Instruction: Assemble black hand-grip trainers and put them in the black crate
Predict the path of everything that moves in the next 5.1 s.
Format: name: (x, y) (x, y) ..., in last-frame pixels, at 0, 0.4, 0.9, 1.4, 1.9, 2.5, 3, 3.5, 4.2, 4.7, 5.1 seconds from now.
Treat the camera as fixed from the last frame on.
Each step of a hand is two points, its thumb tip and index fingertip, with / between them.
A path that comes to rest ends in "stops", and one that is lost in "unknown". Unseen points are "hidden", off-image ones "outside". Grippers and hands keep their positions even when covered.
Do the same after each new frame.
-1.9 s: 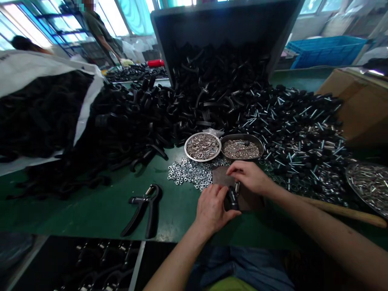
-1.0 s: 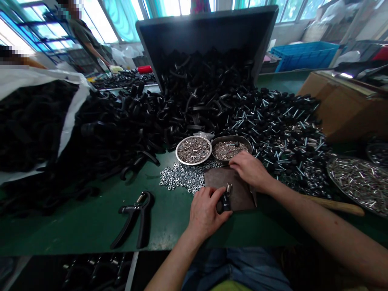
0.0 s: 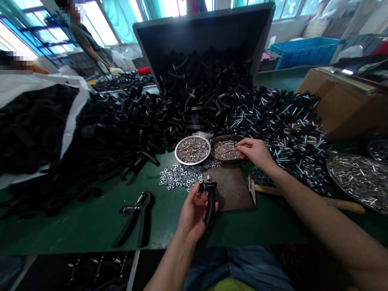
black grip handle with spring and knob: (210, 202) (214, 204) (216, 192) (221, 197) (220, 197) (221, 197) (232, 191) (246, 213) (235, 221) (236, 233) (234, 216)
black hooked grip handle: hidden hidden hidden hidden hidden hidden (144, 161) (145, 161) (200, 213) (213, 214) (210, 212)
wooden-handled hammer: (278, 192) (278, 192) (278, 192) (303, 198) (289, 192) (278, 206) (306, 202) stops
left hand: (200, 184)/(208, 186) (201, 184)/(211, 188) (224, 197)/(220, 183) (226, 209)/(218, 189) (226, 208)/(218, 190) (226, 209)/(218, 191) (241, 205)/(225, 187) (148, 154)/(143, 154) (210, 211)/(207, 193) (239, 219)/(227, 206) (233, 220)/(208, 178)
right hand: (238, 147)/(235, 147) (220, 188)/(221, 189) (225, 191)/(221, 191) (260, 192)/(259, 184) (273, 185)/(264, 174) (251, 196)/(243, 186) (244, 197)/(239, 181) (234, 193)/(236, 193) (232, 193)/(226, 197) (232, 201)/(225, 206) (236, 195)/(227, 203)

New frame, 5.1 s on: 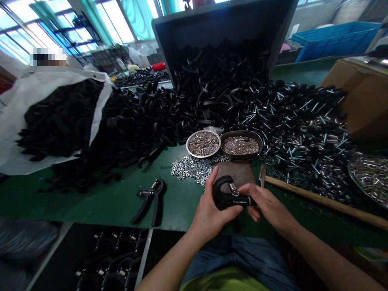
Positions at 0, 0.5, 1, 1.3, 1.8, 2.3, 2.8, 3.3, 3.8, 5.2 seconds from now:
black grip handle with spring and knob: (241, 207) (238, 214) (238, 205) (238, 205) (238, 205) (238, 205) (238, 205) (237, 205) (237, 206) (220, 194)
black hooked grip handle: (218, 200) (223, 206) (221, 197) (221, 197) (221, 197) (221, 198) (223, 196) (223, 192) (222, 193) (239, 199)
wooden-handled hammer: (320, 199) (320, 199) (320, 199) (320, 199) (320, 199) (320, 199) (316, 197) (299, 192) (311, 217) (316, 185)
left hand: (241, 209)/(218, 170) (243, 221)/(228, 184) (212, 163)/(210, 157) (194, 146)/(194, 146) (195, 146)/(195, 142) (224, 184)/(223, 185) (230, 187)/(230, 190) (227, 199)/(230, 187) (223, 199)/(229, 187) (242, 151)/(240, 149)
right hand: (245, 187)/(236, 194) (231, 198)/(234, 201) (226, 160)/(228, 162) (204, 141)/(202, 143) (213, 145)/(210, 146) (232, 171)/(231, 174) (266, 182)/(266, 175) (273, 179)/(267, 178) (277, 199)/(272, 193) (255, 145)/(252, 145)

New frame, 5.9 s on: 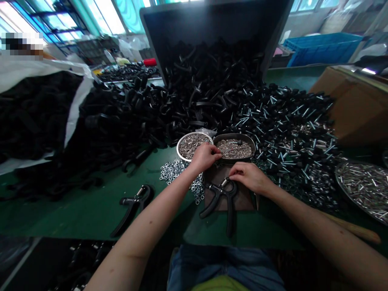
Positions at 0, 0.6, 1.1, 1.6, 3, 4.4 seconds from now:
black grip handle with spring and knob: (212, 201) (212, 201) (212, 201) (210, 207) (210, 211) (128, 212)
black hooked grip handle: (231, 206) (231, 206) (231, 206) (231, 205) (232, 206) (152, 201)
wooden-handled hammer: (321, 215) (321, 215) (313, 216) (307, 217) (287, 215) hidden
left hand: (221, 154)/(221, 153) (230, 150)/(230, 151) (215, 168)/(215, 170) (226, 194)/(224, 193) (225, 195)/(219, 186) (143, 202)/(138, 206)
right hand: (231, 177)/(230, 178) (230, 177)/(229, 179) (230, 178)/(228, 180) (248, 184)/(245, 178) (261, 190)/(251, 178) unknown

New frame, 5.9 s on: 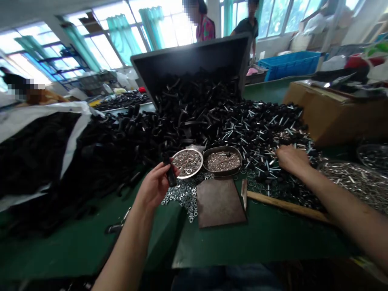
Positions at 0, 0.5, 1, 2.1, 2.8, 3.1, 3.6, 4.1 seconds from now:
black slotted grip handle: (170, 172) (169, 202) (153, 210) (183, 214) (194, 220) (196, 218) (200, 218) (216, 216)
steel coil spring: hidden hidden hidden (266, 156) (244, 176) (241, 178) (234, 189) (233, 200)
left hand: (171, 167)/(173, 161) (176, 199)/(175, 200) (170, 204)/(167, 201) (201, 212)/(197, 206) (213, 219)/(209, 214) (214, 218)/(210, 213) (218, 217)/(214, 211) (233, 219)/(231, 207)
right hand: (277, 155)/(278, 160) (273, 154)/(273, 158) (272, 143)/(271, 144) (266, 156)/(269, 150) (249, 170)/(248, 171) (242, 174)/(243, 177) (236, 181)/(238, 182) (244, 182)/(246, 179)

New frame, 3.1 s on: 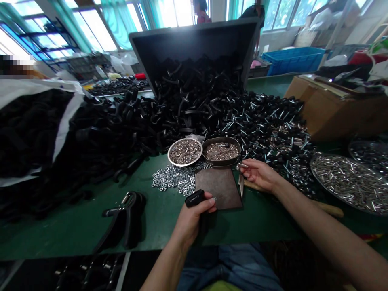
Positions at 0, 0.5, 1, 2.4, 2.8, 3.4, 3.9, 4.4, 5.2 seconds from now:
black slotted grip handle: (196, 201) (200, 201) (215, 200) (203, 214) (210, 213) (215, 230) (210, 219) (214, 212) (209, 216)
steel coil spring: (241, 167) (233, 176) (232, 186) (223, 196) (218, 200) (228, 207) (215, 191) (216, 192) (215, 195)
left hand: (214, 201)/(210, 197) (217, 200)/(213, 196) (232, 203)/(230, 192) (217, 209)/(213, 211) (224, 209)/(220, 204) (222, 211)/(228, 222) (204, 194)/(221, 206) (216, 200)/(221, 211) (218, 214)/(214, 217)
right hand: (242, 163)/(243, 165) (236, 169)/(237, 171) (244, 170)/(246, 167) (221, 200)/(221, 187) (218, 206)/(213, 193) (241, 182)/(238, 183) (240, 178)/(238, 181) (219, 200)/(214, 200) (218, 211)/(211, 212)

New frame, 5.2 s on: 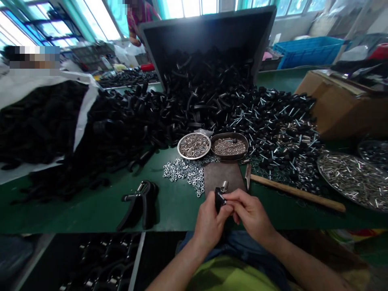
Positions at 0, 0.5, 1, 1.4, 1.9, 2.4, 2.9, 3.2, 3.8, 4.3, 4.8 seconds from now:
black slotted grip handle: (219, 204) (210, 211) (209, 204) (213, 201) (210, 197) (210, 194) (214, 198) (207, 197) (210, 198) (208, 200) (212, 202)
steel coil spring: (225, 186) (216, 186) (211, 189) (214, 189) (203, 180) (204, 180) (204, 181) (199, 180) (202, 179) (204, 179) (206, 183)
adjustment screw with black knob: hidden hidden (256, 150) (227, 190) (220, 190) (219, 191) (223, 193) (215, 189) (217, 191) (221, 192) (227, 197)
left hand: (228, 202)/(224, 205) (210, 191)/(219, 202) (206, 185)/(209, 191) (209, 184)/(213, 189) (207, 184)/(210, 193) (207, 183)/(211, 185) (209, 185)/(212, 185) (203, 183)/(206, 185) (206, 183)/(209, 184) (194, 183)/(210, 191) (203, 203)/(213, 194)
right hand: (228, 200)/(222, 200) (250, 159)/(244, 158) (262, 150)/(258, 147) (232, 191)/(226, 188) (219, 191)/(218, 191) (216, 186)/(216, 196) (221, 181)/(216, 188) (221, 194)/(214, 188) (218, 194)/(214, 190) (216, 198)/(218, 189) (215, 198)/(225, 204)

